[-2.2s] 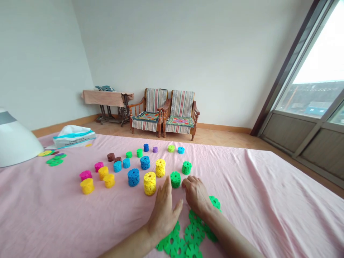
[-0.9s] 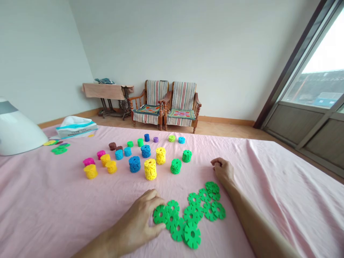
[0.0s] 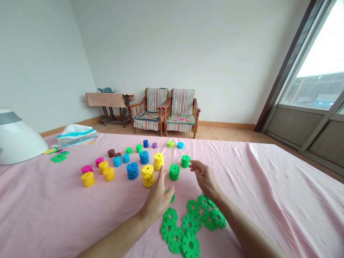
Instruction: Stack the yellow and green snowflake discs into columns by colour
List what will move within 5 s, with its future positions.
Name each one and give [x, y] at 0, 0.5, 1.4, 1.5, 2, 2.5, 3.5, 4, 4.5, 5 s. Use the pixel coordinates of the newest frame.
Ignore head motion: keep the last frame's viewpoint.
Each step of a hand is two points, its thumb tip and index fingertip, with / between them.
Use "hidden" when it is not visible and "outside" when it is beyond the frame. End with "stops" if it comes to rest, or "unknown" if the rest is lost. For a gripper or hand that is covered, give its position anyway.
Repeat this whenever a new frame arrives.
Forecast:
left hand: [170, 187]/[167, 165] [173, 192]/[167, 167] [172, 195]/[169, 168] [172, 195]/[169, 167] [172, 195]/[170, 168] [172, 196]/[170, 168] [171, 193]/[169, 166] [169, 190]/[172, 169] outside/[180, 232] [157, 253]/[166, 231]
right hand: [197, 171]/[189, 163] [184, 182]/[176, 166] [183, 184]/[175, 167] [182, 185]/[175, 168] [186, 182]/[181, 167] [185, 183]/[176, 173] [182, 186]/[170, 182] [195, 172]/[186, 171] [213, 170]/[207, 169] [212, 170]/[207, 171]

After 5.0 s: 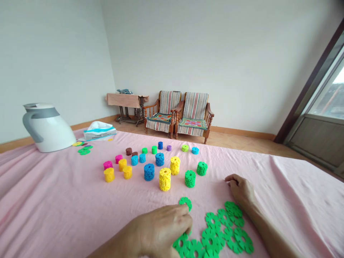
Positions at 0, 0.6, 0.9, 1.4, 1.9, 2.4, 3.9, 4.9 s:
green snowflake disc: [184, 234] [184, 228] [184, 202] [186, 203] [189, 203] [189, 203] hidden hidden
green snowflake disc: [187, 226] [187, 226] [187, 226] [187, 226] [185, 228] [181, 225] [187, 203] [187, 203]
left hand: outside/[187, 241] [180, 246]/[187, 226] [183, 209]/[189, 199] [184, 210]/[192, 202] [185, 246]/[188, 229] [177, 235]/[185, 220] [189, 215]/[196, 191] outside/[199, 252]

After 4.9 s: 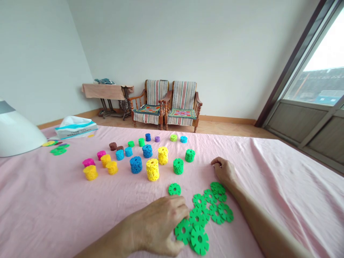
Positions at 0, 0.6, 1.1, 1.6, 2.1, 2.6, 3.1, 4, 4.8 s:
green snowflake disc: [184, 231] [175, 189] [175, 190] [175, 190] hidden hidden hidden hidden hidden
green snowflake disc: [200, 239] [200, 239] [200, 239] [200, 241] [187, 203] [174, 187] [175, 186] [175, 186] hidden
green snowflake disc: hidden hidden hidden hidden [197, 239] [197, 239] [197, 239] [183, 228] [178, 194]
left hand: [180, 250]/[185, 232] [172, 196]/[180, 188] [179, 200]/[186, 186] outside/[206, 236] [187, 216]/[191, 201] [176, 193]/[179, 187] [194, 226]/[197, 209] [177, 240]/[188, 227] [176, 205]/[182, 196]

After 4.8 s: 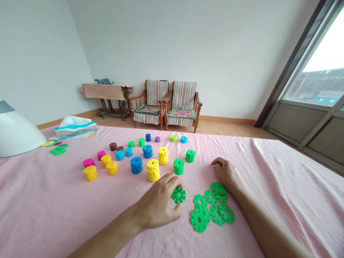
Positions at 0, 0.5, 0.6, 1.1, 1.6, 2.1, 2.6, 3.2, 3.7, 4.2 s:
green snowflake disc: [179, 195] [176, 189] stops
left hand: [177, 206]/[183, 197] [175, 194]/[181, 189] [175, 194]/[181, 188] [173, 202]/[183, 180] [171, 199]/[181, 181] [170, 198]/[181, 181] [171, 198]/[182, 181] [172, 198]/[182, 183] [174, 198]/[180, 180] [207, 251]/[197, 217]
right hand: [218, 165]/[212, 165] [218, 165]/[212, 165] [218, 165]/[212, 165] [218, 164]/[212, 165] [193, 181]/[187, 187] [189, 184]/[187, 193] [188, 184]/[186, 193] [188, 185]/[186, 194] [193, 180]/[187, 186] [217, 165]/[210, 166]

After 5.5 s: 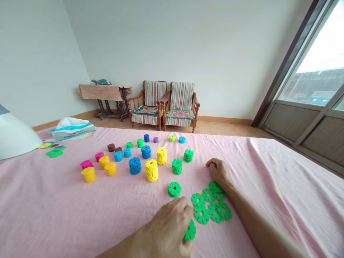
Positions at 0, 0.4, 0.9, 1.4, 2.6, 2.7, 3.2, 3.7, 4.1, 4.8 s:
green snowflake disc: [189, 229] [185, 231] [191, 235] [185, 206] [173, 213] [173, 213] [174, 200] [173, 187] [174, 180] [178, 177]
left hand: [183, 239]/[191, 232] [181, 243]/[186, 225] [182, 245]/[193, 234] [180, 218]/[189, 208] [164, 220]/[171, 214] [165, 221]/[173, 212] [173, 203]/[171, 202] [175, 185]/[176, 176] [171, 183]/[175, 179] [175, 196]/[176, 188]
right hand: [213, 165]/[206, 167] [213, 165]/[206, 167] [213, 165]/[206, 167] [213, 165]/[206, 167] [213, 165]/[206, 167] [213, 165]/[206, 167] [195, 173]/[187, 171] [174, 198]/[168, 178] [181, 180]/[177, 182] [184, 178]/[180, 181]

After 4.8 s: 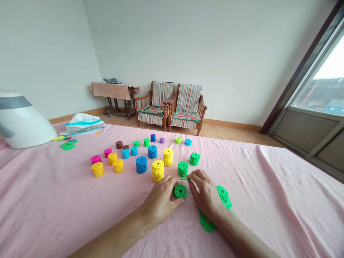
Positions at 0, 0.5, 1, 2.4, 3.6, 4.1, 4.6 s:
green snowflake disc: [184, 179] [180, 188] stops
left hand: [181, 199]/[181, 191] [180, 198]/[184, 190] [179, 199]/[183, 190] [177, 198]/[180, 195] [178, 201]/[179, 196] [181, 201]/[184, 183] [202, 225]/[204, 225]
right hand: [191, 181]/[186, 184] [186, 186]/[184, 184] [193, 187]/[186, 188] [192, 191]/[189, 197] [191, 192]/[189, 198] [200, 181]/[194, 181] [223, 168]/[218, 168]

